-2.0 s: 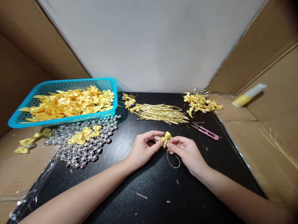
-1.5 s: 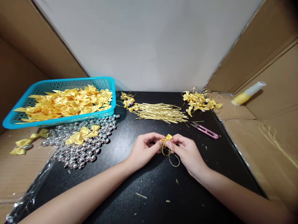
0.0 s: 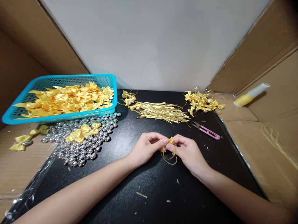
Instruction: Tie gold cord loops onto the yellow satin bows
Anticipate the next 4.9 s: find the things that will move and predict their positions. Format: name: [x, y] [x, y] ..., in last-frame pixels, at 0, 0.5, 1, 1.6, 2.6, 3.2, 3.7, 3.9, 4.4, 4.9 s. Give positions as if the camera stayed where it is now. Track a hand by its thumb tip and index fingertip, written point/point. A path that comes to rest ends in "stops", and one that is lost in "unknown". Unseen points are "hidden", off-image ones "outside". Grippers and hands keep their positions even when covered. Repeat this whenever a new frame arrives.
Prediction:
yellow satin bow: [170, 141] [168, 131] [169, 134] [161, 128] [165, 144] [166, 135] [169, 134] [171, 136] [171, 135] [168, 144]
gold cord loop: [169, 156] [166, 147] [168, 150] [160, 143] [173, 158] [167, 147] [168, 147] [170, 149] [173, 149] [175, 157]
left hand: [171, 142]/[169, 146] [165, 133]/[165, 137] [165, 137]/[167, 142] [161, 129]/[160, 132] [171, 144]/[170, 146] [169, 140]/[169, 137] [165, 138]/[171, 135] [167, 141]/[173, 137] [168, 141]/[172, 136] [175, 149]/[173, 146]
right hand: [164, 147]/[169, 148] [171, 142]/[168, 138] [168, 144]/[168, 146] [159, 166]/[161, 171] [169, 143]/[170, 143] [173, 139]/[174, 137] [175, 142]/[177, 142] [175, 145]/[181, 147] [177, 142]/[183, 143] [173, 142]/[176, 142]

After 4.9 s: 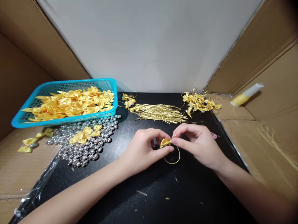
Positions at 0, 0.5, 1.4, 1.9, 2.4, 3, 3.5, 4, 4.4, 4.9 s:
yellow satin bow: [165, 143] [165, 145] [164, 136] [164, 142] [165, 138] [166, 141] [164, 138] [164, 134] [167, 136] [167, 138]
gold cord loop: [172, 156] [172, 158] [163, 149] [167, 154] [165, 149] [169, 152] [165, 151] [166, 146] [168, 147] [167, 150]
left hand: [172, 148]/[170, 145] [173, 149]/[170, 149] [168, 137]/[165, 141] [172, 143]/[167, 145] [170, 141]/[167, 140] [172, 145]/[167, 143] [171, 141]/[165, 142] [166, 135]/[164, 134] [170, 136]/[164, 138] [171, 139]/[164, 144]
right hand: [170, 141]/[173, 141] [169, 142]/[172, 142] [170, 143]/[172, 145] [167, 138]/[167, 139] [169, 135]/[169, 136] [169, 136]/[170, 140] [169, 136]/[170, 140] [171, 133]/[170, 136] [171, 132]/[171, 135] [171, 135]/[170, 137]

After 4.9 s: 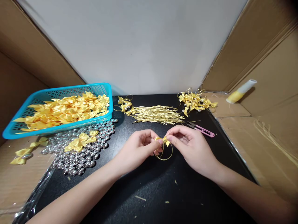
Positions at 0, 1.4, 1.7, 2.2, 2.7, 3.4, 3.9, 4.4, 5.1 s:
yellow satin bow: [163, 141] [163, 139] [158, 131] [148, 121] [151, 126] [162, 138] [160, 138] [155, 130] [162, 139]
gold cord loop: [164, 152] [161, 153] [156, 144] [149, 137] [153, 139] [161, 154] [164, 148] [160, 138] [166, 142]
left hand: [167, 141]/[161, 147] [163, 141]/[159, 148] [159, 133]/[154, 139] [150, 123]/[145, 131] [147, 130]/[147, 137] [159, 142]/[159, 147] [156, 142]/[156, 147] [152, 134]/[150, 140] [157, 144]/[156, 150]
right hand: [167, 137]/[166, 140] [172, 133]/[170, 130] [161, 145]/[159, 142] [153, 171]/[144, 165] [175, 153]/[167, 150] [166, 143]/[162, 146] [169, 134]/[169, 139] [171, 133]/[173, 139] [175, 126]/[177, 131]

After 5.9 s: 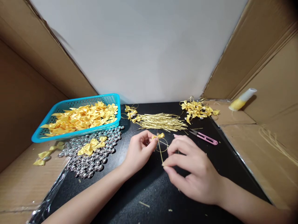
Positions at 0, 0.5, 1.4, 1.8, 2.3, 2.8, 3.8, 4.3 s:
yellow satin bow: [158, 136] [149, 128] [160, 137] [165, 144] [167, 147] [163, 141] [166, 149] [166, 149]
gold cord loop: [162, 147] [153, 140] [163, 153] [167, 160] [168, 164] [165, 154] [171, 160] [168, 158]
left hand: [158, 138]/[154, 144] [152, 129]/[148, 135] [158, 140]/[155, 148] [163, 148]/[160, 154] [164, 150]/[162, 156] [163, 143]/[159, 150] [174, 151]/[168, 153] [170, 146]/[165, 150]
right hand: [170, 163]/[168, 171] [176, 165]/[172, 171] [177, 140]/[172, 141] [168, 153]/[165, 156] [166, 160]/[163, 160] [172, 157]/[171, 157] [165, 146]/[168, 151] [166, 146]/[168, 150]

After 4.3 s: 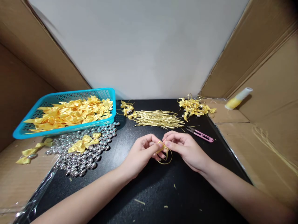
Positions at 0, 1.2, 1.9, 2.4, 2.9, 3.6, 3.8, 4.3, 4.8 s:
yellow satin bow: [163, 146] [164, 150] [165, 150] [165, 152] [165, 149] [165, 148] [165, 149] [165, 148] [166, 153]
left hand: [167, 144]/[162, 148] [168, 151]/[158, 149] [167, 151]/[158, 149] [169, 153]/[157, 150] [167, 150]/[163, 147] [167, 150]/[162, 149] [169, 154]/[163, 151] [168, 151]/[161, 151] [168, 154]/[162, 155]
right hand: [164, 144]/[166, 148] [170, 133]/[170, 137] [184, 115]/[188, 115] [203, 104]/[207, 105] [212, 96]/[218, 100] [202, 107]/[206, 106] [191, 114]/[194, 113] [193, 111]/[196, 111] [195, 110]/[197, 113]

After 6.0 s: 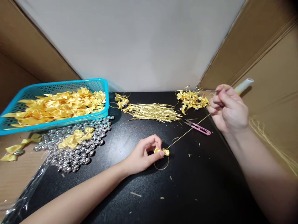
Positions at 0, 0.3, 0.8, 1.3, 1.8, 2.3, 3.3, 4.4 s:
gold cord loop: [164, 157] [163, 157] [161, 160] [161, 163] [161, 163] [162, 159] stops
right hand: [214, 91]/[219, 92] [211, 93]/[213, 93] [166, 141]/[161, 135] [162, 143]/[179, 144] [166, 142]/[185, 144] [164, 133]/[186, 140] [166, 130]/[176, 141] [172, 124]/[181, 135]

